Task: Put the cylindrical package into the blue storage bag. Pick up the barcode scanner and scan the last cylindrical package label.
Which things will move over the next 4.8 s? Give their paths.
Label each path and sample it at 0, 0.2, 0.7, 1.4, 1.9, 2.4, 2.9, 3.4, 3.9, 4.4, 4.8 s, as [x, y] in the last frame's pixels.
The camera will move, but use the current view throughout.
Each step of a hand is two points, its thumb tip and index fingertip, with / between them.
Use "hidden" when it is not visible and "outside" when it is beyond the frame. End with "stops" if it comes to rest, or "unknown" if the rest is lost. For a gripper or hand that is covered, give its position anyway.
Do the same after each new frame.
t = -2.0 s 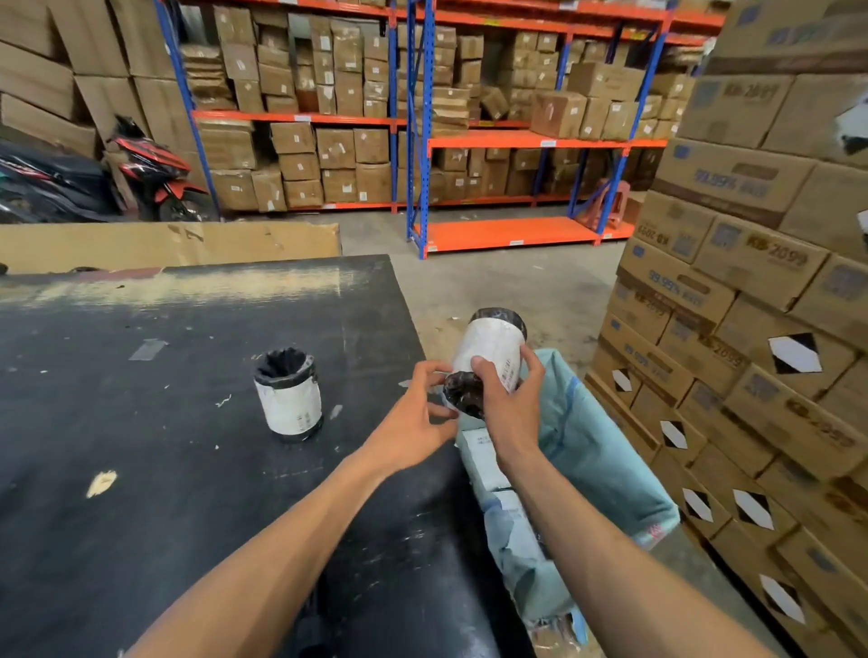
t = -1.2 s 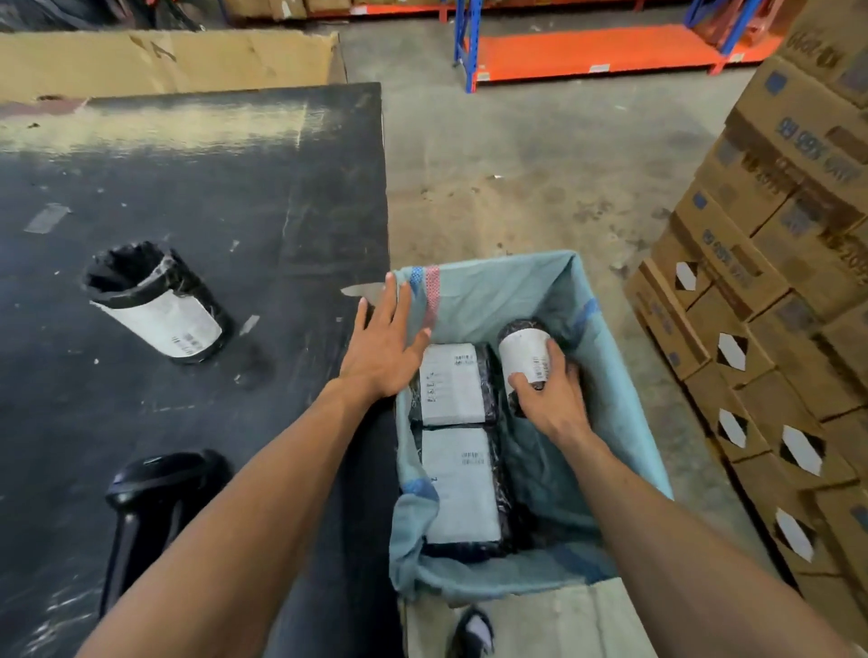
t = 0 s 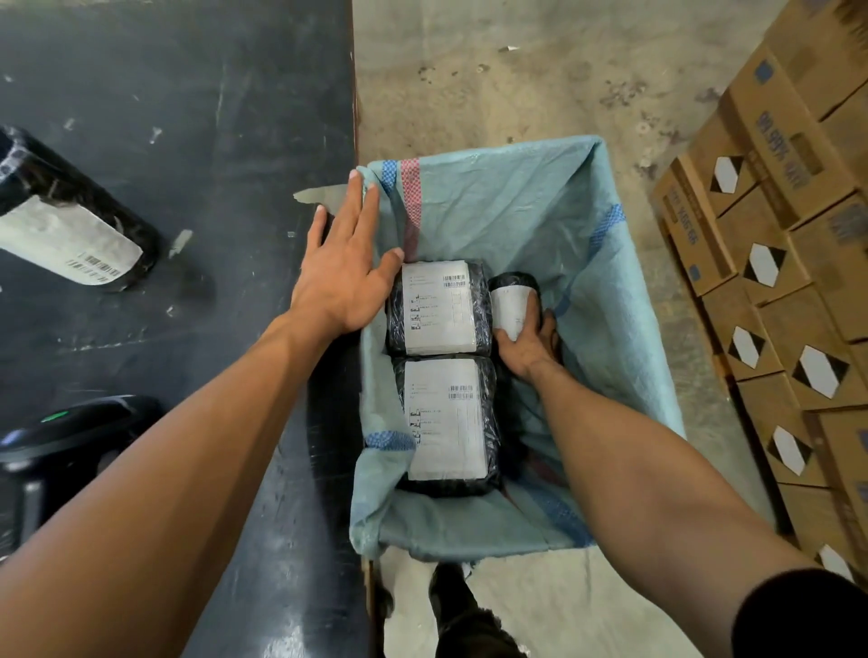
black-wrapped cylindrical package with white label: [71, 224] [71, 224] [71, 224] [71, 224] [64, 226] [6, 239] outside outside outside outside outside
black handheld barcode scanner: [61, 461] [61, 461] [61, 461] [61, 461] [61, 461] [75, 515] outside outside outside outside outside
left hand: [394, 246]/[368, 181] [392, 248]/[367, 179] [386, 260]/[376, 221] [90, 256]/[99, 203] [27, 274]/[91, 233] outside/[1, 214] outside outside outside outside outside
right hand: [497, 330]/[536, 292] [503, 328]/[538, 292] [524, 352]/[568, 319] [233, 345]/[316, 278] outside/[99, 392] outside/[79, 411] outside outside outside outside outside

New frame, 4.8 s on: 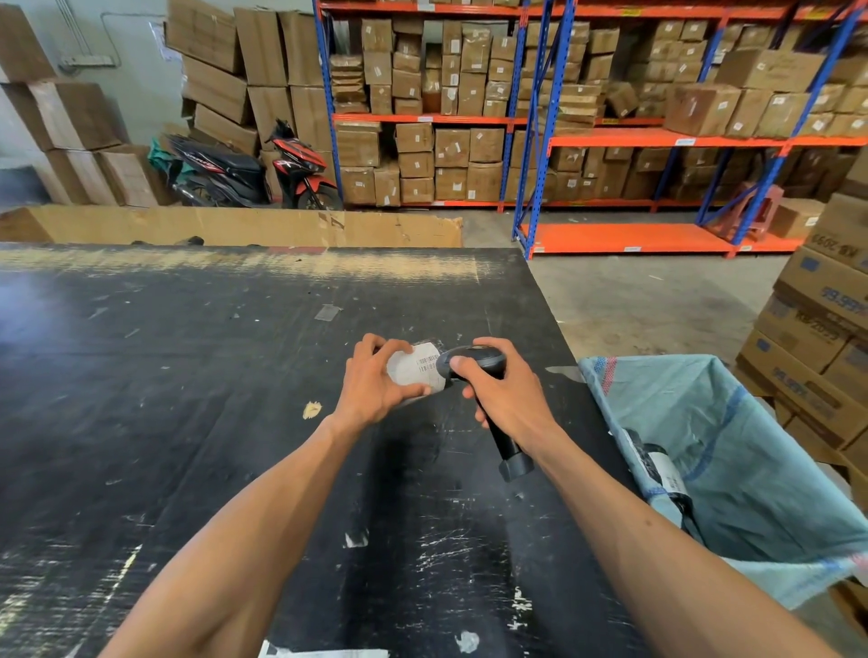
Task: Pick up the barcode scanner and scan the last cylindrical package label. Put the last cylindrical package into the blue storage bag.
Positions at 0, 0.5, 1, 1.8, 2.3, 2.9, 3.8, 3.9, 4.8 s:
black-wrapped cylindrical package with white label: [415, 369] [422, 377] [445, 393] [675, 383] [724, 520] [684, 534] [700, 530] [706, 526] [692, 519]
black handheld barcode scanner: [495, 410] [499, 457] [494, 496] [492, 484] stops
left hand: [432, 389]/[411, 353] [437, 386]/[416, 354] [459, 401]/[437, 367] [628, 353]/[651, 364] [629, 412]/[598, 381] [628, 416]/[597, 385] [631, 418]/[598, 384] [628, 419]/[598, 384] [468, 414]/[445, 413]
right hand: [456, 359]/[473, 339] [455, 415]/[483, 398] [453, 446]/[483, 441] [654, 356]/[678, 363] [686, 494]/[726, 489] [658, 518]/[694, 504] [674, 483]/[692, 475] [674, 475]/[688, 463] [550, 415]/[568, 405]

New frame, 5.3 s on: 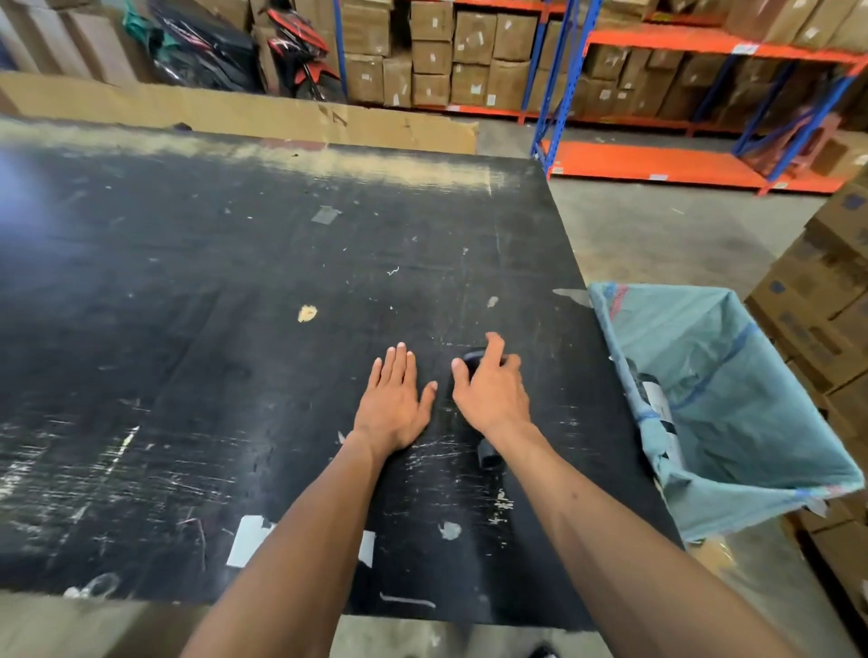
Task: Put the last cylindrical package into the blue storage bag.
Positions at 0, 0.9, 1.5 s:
black handheld barcode scanner: [484, 407] [566, 346] [582, 333]
right hand: [458, 360]/[491, 336] [551, 310]/[589, 303] [567, 299]/[602, 292]

